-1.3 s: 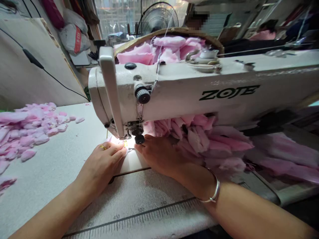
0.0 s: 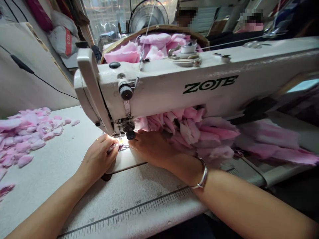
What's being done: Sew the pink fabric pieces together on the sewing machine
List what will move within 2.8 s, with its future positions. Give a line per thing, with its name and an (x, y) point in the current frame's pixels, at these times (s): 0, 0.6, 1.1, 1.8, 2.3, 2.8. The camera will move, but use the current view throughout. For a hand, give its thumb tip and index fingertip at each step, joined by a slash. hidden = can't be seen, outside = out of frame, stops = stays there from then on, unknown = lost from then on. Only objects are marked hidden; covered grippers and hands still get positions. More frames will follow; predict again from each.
pink fabric piece: (114, 143) (109, 138) (108, 139) (108, 139) (106, 137) (104, 136)
left hand: (118, 146)/(118, 145) (120, 154)/(123, 148) (119, 157)/(123, 148) (119, 156)/(123, 149) (121, 154)/(123, 144) (116, 152)/(124, 142)
right hand: (136, 142)/(134, 145) (138, 142)/(137, 147) (138, 139)/(137, 145) (140, 144)/(138, 149) (141, 144)/(138, 148) (143, 146)/(139, 146)

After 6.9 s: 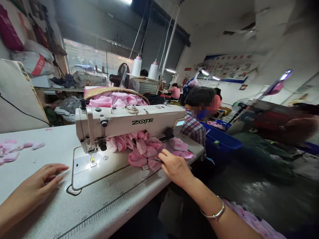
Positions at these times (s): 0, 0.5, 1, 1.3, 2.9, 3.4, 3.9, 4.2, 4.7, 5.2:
pink fabric piece: (155, 163) (146, 171) (104, 193) (99, 195) (80, 175) stops
pink fabric piece: hidden hidden hidden hidden hidden outside outside outside (63, 201) outside
metal tweezers: (156, 159) (160, 161) (125, 168) hidden (122, 165) (115, 169) (106, 175) (99, 179) (92, 184) (81, 207)
left hand: (64, 174)/(67, 169) (91, 182)/(95, 174) (97, 188)/(94, 189) (94, 188)/(97, 182) (9, 188)/(18, 189) outside outside outside (49, 213)/(49, 203) (65, 214)/(73, 204)
right hand: (164, 160)/(161, 162) (151, 159)/(151, 162) (110, 175)/(112, 176) (106, 181)/(105, 181) (112, 167)/(108, 163) unknown

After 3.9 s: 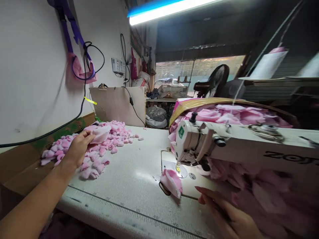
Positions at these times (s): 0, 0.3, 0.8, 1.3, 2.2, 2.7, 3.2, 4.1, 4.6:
pink fabric piece: (172, 183) (172, 183) (172, 183) (172, 183) (172, 183) (171, 180) (169, 177) (172, 173) (173, 177)
pink fabric piece: (100, 134) (140, 162) (174, 201) (171, 233) (172, 226) (187, 192) (172, 177) (176, 173) (176, 176)
metal tweezers: (216, 208) (210, 207) (201, 207) (191, 223) (205, 225) hidden hidden hidden hidden
left hand: (98, 134)/(98, 133) (135, 161)/(131, 155) (165, 202)/(161, 192) (185, 219)/(181, 211) (174, 213)/(168, 219) (179, 183)/(180, 189) (170, 178)/(175, 183) (176, 179)/(183, 181) (176, 183)/(184, 185)

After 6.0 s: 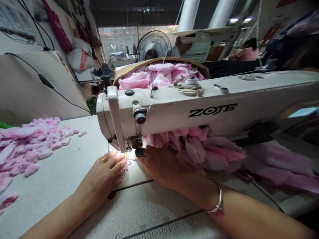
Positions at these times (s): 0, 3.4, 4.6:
small pink fabric piece: hidden (77, 169) (117, 173)
left hand: (122, 169)/(130, 164) (78, 165)/(81, 160) (116, 167)/(118, 165)

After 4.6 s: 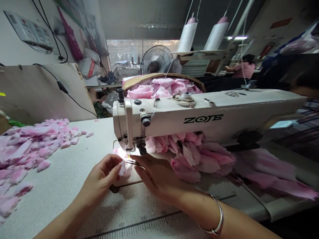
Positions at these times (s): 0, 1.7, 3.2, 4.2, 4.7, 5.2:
metal tweezers: (134, 163) (147, 158) (138, 158) hidden hidden (136, 157)
left hand: (123, 163)/(123, 163) (128, 166)/(129, 164) (127, 165)/(127, 163) (129, 170)/(132, 166) stops
right hand: (136, 169)/(129, 158) (146, 160)/(144, 161) (138, 158)/(139, 161) (142, 157)/(144, 160) (141, 157)/(142, 158) (141, 155)/(141, 159)

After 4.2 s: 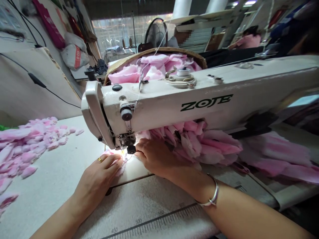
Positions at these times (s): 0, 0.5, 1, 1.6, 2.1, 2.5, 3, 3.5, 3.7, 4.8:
pink fabric piece: (117, 160) (116, 161) (111, 157) (111, 157) (110, 156) (110, 157) (110, 156) (115, 157) (116, 157) (113, 156)
pink fabric piece: (117, 160) (116, 161) (111, 157) (111, 157) (110, 156) (110, 157) (110, 156) (115, 157) (116, 157) (113, 156)
left hand: (121, 169)/(125, 163) (120, 169)/(125, 163) (119, 169)/(125, 161) (119, 169)/(125, 161) (119, 170)/(125, 162) (120, 170)/(126, 162) (119, 169)/(126, 161) (118, 164)/(122, 160) (118, 163)/(122, 160) (121, 169)/(126, 160)
right hand: (136, 153)/(139, 156) (135, 152)/(136, 154) (134, 151)/(135, 155) (133, 153)/(132, 155) (135, 152)/(132, 155) (134, 153)/(133, 154) (136, 151)/(137, 154) (136, 150)/(137, 152) (137, 153)/(139, 155) (136, 153)/(137, 154)

